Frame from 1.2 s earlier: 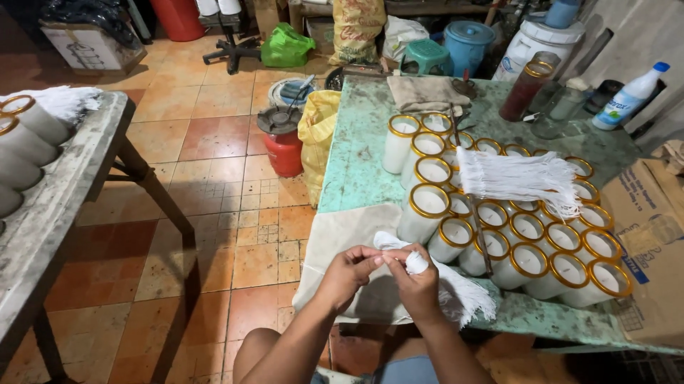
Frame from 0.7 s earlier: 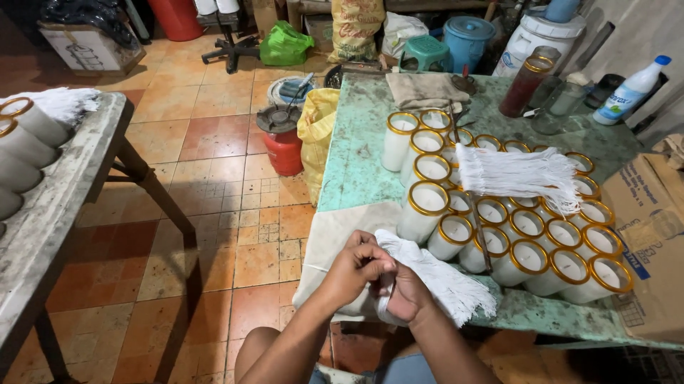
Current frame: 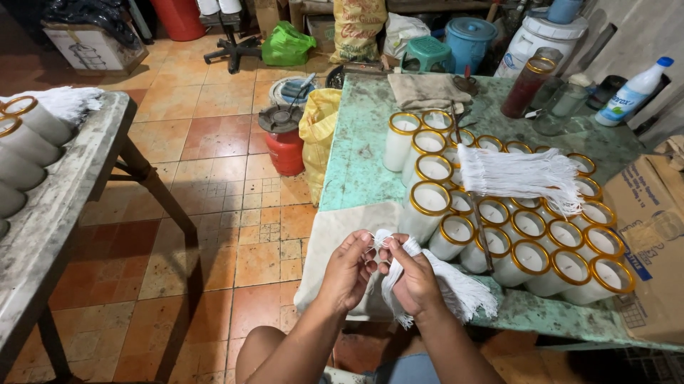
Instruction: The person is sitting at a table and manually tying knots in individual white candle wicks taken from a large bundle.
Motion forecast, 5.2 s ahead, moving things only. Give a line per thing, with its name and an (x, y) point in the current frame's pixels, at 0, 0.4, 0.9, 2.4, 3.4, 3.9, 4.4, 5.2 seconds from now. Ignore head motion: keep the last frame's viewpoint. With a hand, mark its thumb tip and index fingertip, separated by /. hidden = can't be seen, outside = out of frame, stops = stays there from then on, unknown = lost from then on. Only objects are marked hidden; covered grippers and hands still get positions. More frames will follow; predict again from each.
bunch of white candle wicks: (398, 269) (397, 269) (398, 267) (411, 254) (417, 258) (401, 266) (403, 263) (395, 274)
left hand: (371, 236)/(372, 235) (369, 235)/(370, 239) (374, 242)/(375, 247) (382, 252)/(385, 249) (378, 250)/(379, 251) (377, 250)/(381, 246) (386, 255)/(385, 256) (376, 239)/(390, 239)
right hand: (392, 242)/(386, 240) (392, 247)/(384, 244) (399, 247)/(393, 245) (389, 251)/(389, 253) (390, 254)/(385, 251) (404, 248)/(394, 252) (396, 253)/(386, 253) (399, 247)/(394, 256)

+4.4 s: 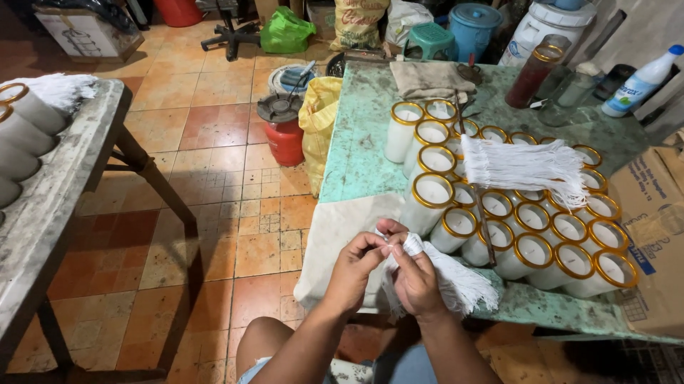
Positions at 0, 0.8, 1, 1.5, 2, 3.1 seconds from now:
bunch of white candle wicks: (404, 256) (396, 267) (400, 262) (398, 257) (395, 260) (414, 248)
left hand: (387, 248)/(386, 249) (377, 232)/(391, 232) (380, 235)/(394, 234) (388, 248)/(390, 247) (378, 240)/(382, 241) (397, 261)/(397, 265)
right hand: (397, 247)/(387, 246) (401, 241)/(395, 249) (403, 239)/(388, 230) (407, 234)/(401, 241) (394, 243)/(383, 239) (457, 226)/(396, 205)

